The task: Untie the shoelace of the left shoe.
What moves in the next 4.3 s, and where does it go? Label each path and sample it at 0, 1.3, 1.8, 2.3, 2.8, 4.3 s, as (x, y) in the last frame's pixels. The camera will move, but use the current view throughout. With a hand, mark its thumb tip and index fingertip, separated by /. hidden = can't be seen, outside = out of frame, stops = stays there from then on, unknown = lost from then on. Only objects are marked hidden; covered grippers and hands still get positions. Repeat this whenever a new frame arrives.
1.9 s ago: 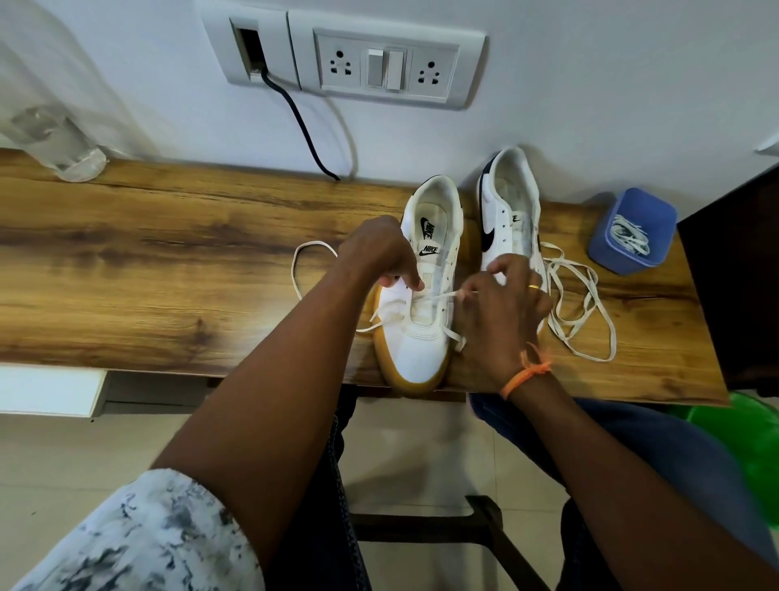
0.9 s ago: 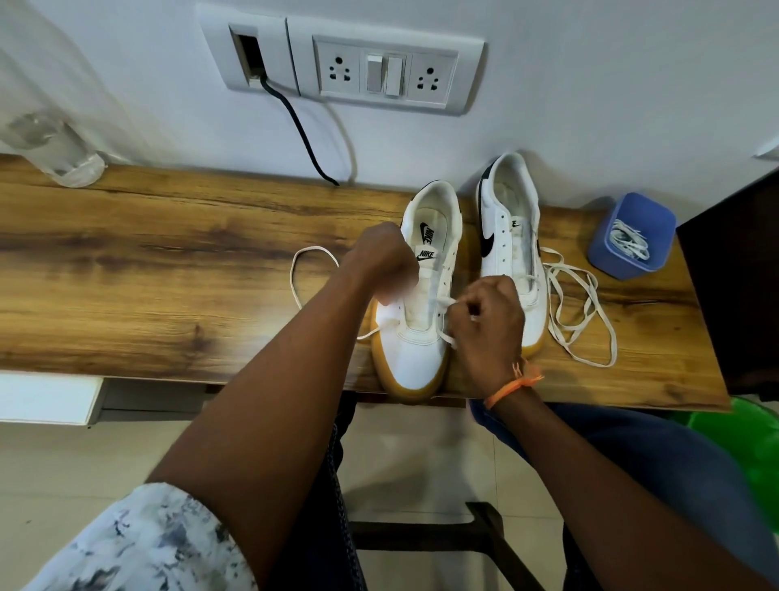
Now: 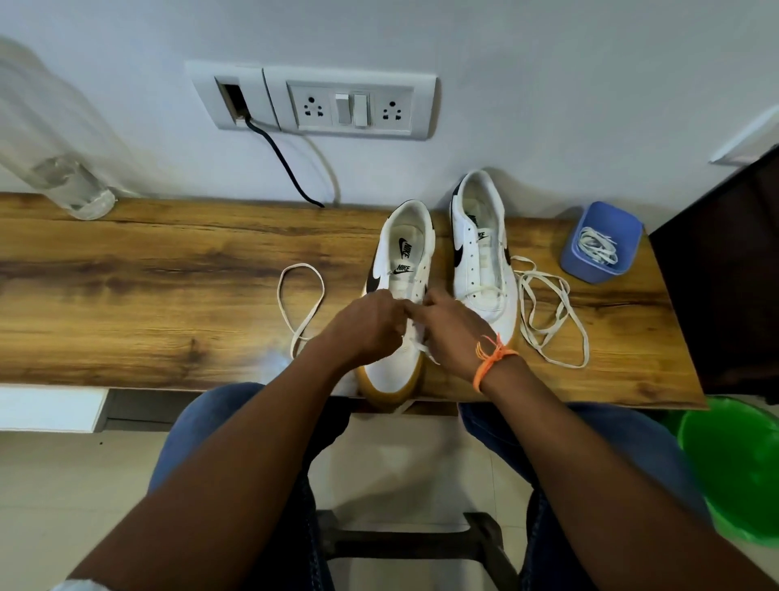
off-white flat shoelace: (304, 319) (301, 321) (415, 334) (428, 336) (417, 339) (304, 317)
left hand: (393, 330)/(395, 332) (393, 322)/(382, 308) (371, 309)/(359, 295) (384, 327)/(399, 313) (375, 322)/(380, 314) (395, 326)/(393, 318)
right hand: (417, 334)/(395, 303) (431, 320)/(400, 302) (439, 320)/(408, 310) (439, 350)/(444, 341) (388, 363)/(409, 362) (398, 360)/(412, 345)

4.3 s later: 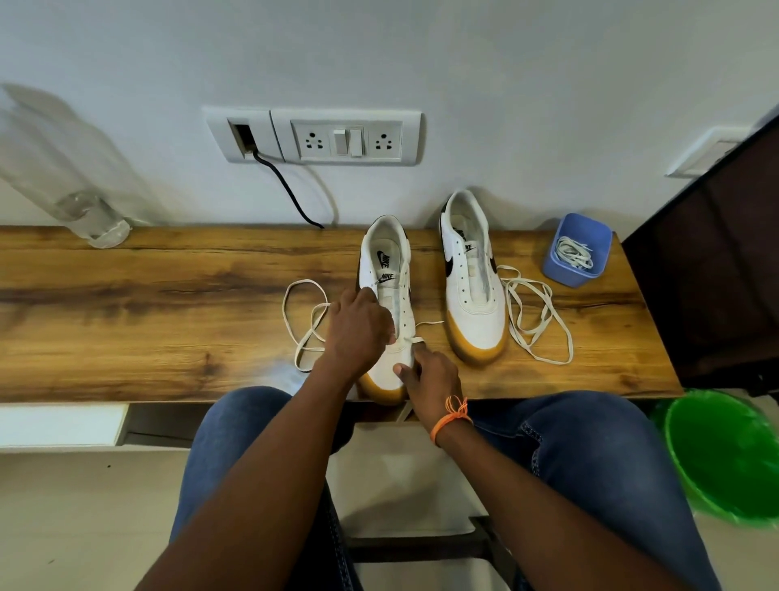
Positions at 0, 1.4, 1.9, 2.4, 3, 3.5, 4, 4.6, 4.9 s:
off-white flat shoelace: (310, 327) (365, 313) (313, 324) (313, 324) (314, 322) (313, 316) (359, 331) (363, 330) (418, 276)
left hand: (393, 332)/(391, 325) (346, 306)/(355, 304) (390, 333)/(392, 324) (388, 331)/(388, 322) (375, 327)/(381, 333) (398, 305)/(400, 308) (408, 285)/(415, 287) (417, 282)/(418, 296) (395, 280)/(400, 289)
right hand: (397, 363)/(409, 349) (398, 367)/(417, 336) (397, 366)/(415, 328) (399, 363)/(414, 323) (404, 361)/(413, 323) (403, 329)/(418, 275) (455, 285)/(444, 286) (424, 289)/(402, 280) (507, 245)/(495, 246)

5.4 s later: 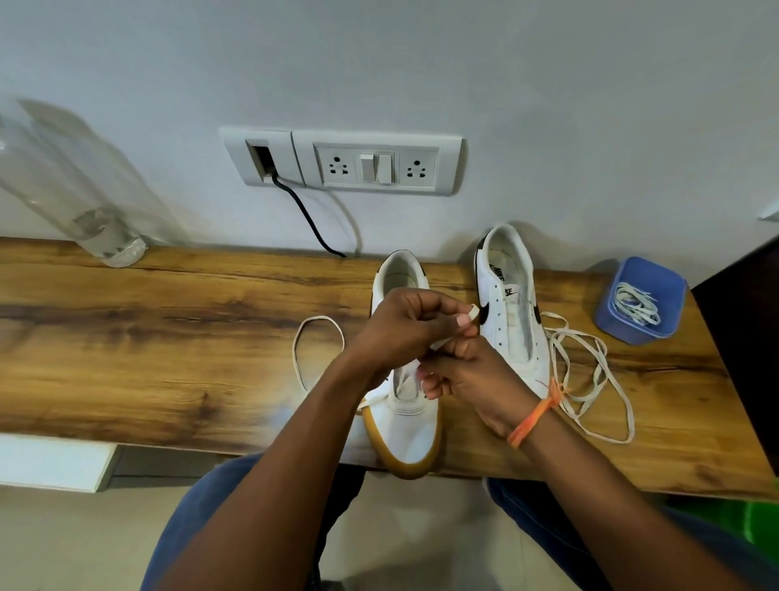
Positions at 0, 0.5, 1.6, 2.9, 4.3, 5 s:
off-white flat shoelace: (420, 359) (434, 381) (378, 407) (438, 368) (442, 381) (437, 376)
left hand: (464, 317)/(469, 316) (409, 354)/(379, 306) (406, 368)/(388, 352) stops
right hand: (423, 353)/(411, 360) (462, 364)/(461, 341) (412, 404)/(406, 391) (446, 356)/(451, 360) (442, 358)/(439, 363) (440, 365)/(436, 368)

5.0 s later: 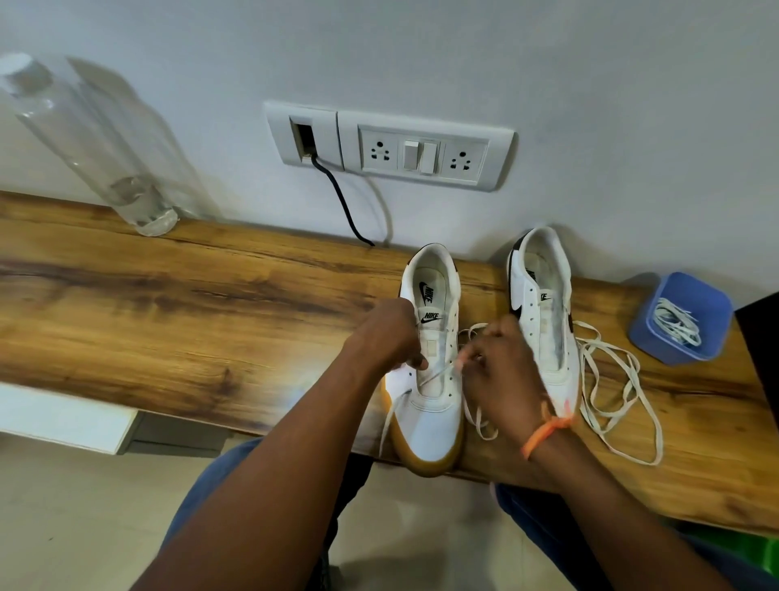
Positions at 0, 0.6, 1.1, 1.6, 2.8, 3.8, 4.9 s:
off-white flat shoelace: (463, 375) (452, 364) (459, 350) (468, 345) (510, 341) (512, 355) (537, 359)
off-white flat shoelace: (616, 390) (616, 390) (616, 390) (616, 390) (616, 390) (617, 364) (579, 396)
left hand: (427, 363)/(412, 341) (423, 362)/(409, 346) (421, 360)/(413, 341) (412, 357)/(411, 341) (554, 315)/(531, 298) (521, 322)/(529, 345) (542, 315)/(566, 332)
right hand: (466, 364)/(462, 367) (440, 372)/(444, 372) (442, 375)/(437, 360) (462, 367)/(465, 356) (516, 339)/(508, 335) (578, 406)/(589, 356) (548, 335)/(559, 325)

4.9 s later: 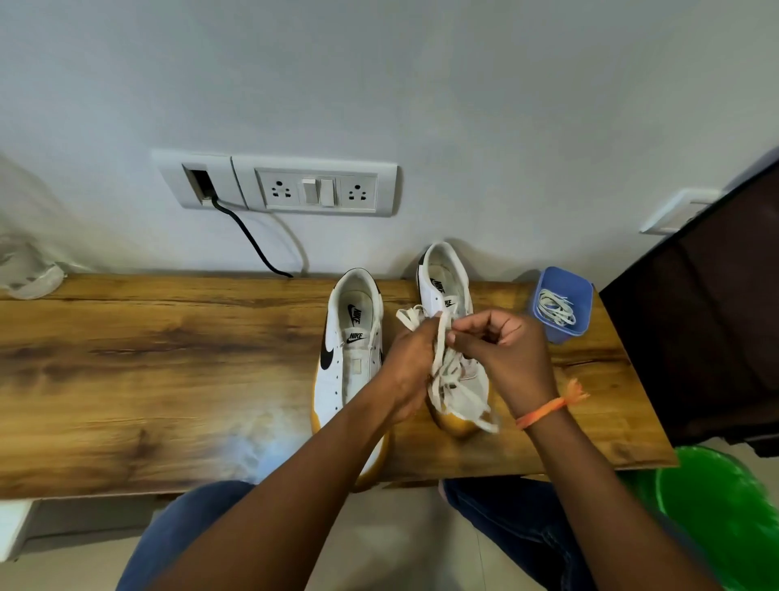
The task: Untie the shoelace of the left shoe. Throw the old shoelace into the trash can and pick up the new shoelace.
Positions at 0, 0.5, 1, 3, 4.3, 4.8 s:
off-white flat shoelace: (444, 359) (427, 386) (441, 403) outside hidden hidden
off-white flat shoelace: (460, 384) (429, 385) (463, 414) outside hidden hidden
clean white shoelace: (555, 307) (555, 307) (555, 307) (555, 307) hidden (583, 278)
left hand: (443, 320)/(465, 332) (449, 348)/(458, 362) (464, 364)/(492, 380) (762, 476)/(751, 472) (478, 322)/(487, 315) (482, 317)/(492, 310)
right hand: (448, 337)/(455, 327) (450, 341)/(449, 299) (437, 386)/(446, 370) outside/(776, 497) (550, 306)/(549, 314) (586, 274)/(586, 269)

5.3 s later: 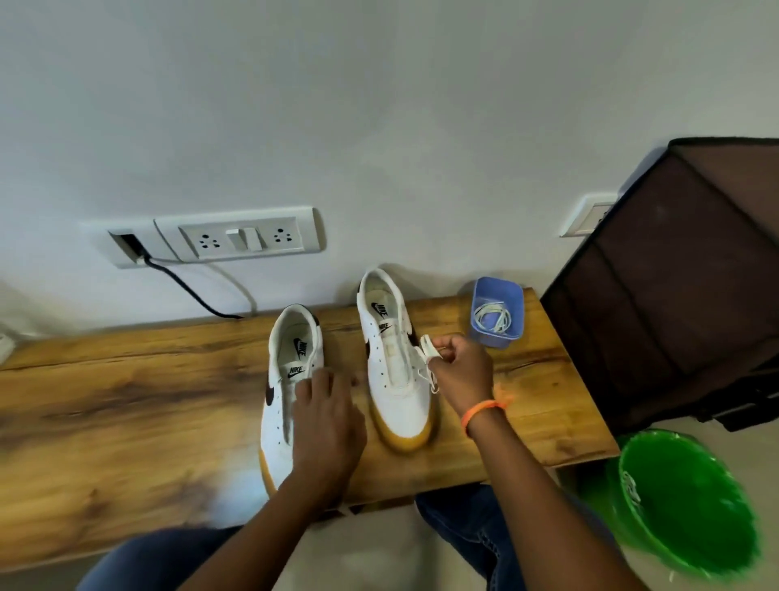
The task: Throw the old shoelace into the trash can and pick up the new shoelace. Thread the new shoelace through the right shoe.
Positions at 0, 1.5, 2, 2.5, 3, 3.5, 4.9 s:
white Nike sneaker: (290, 396) (237, 372) stops
clean white shoelace: (427, 362) (375, 350) (370, 360) (384, 359) (364, 384) (396, 355) (393, 343)
left hand: (349, 415)/(350, 389) (352, 349)/(355, 361) (306, 337)/(318, 343) (328, 352)/(339, 339) (333, 342)/(345, 341) (333, 361)/(335, 373) (302, 328)/(307, 308)
right hand: (433, 360)/(429, 346) (379, 328)/(369, 328) (415, 347)/(406, 348) (432, 306)/(423, 318) (349, 341)/(342, 338) (442, 316)/(445, 332) (396, 301)/(392, 311)

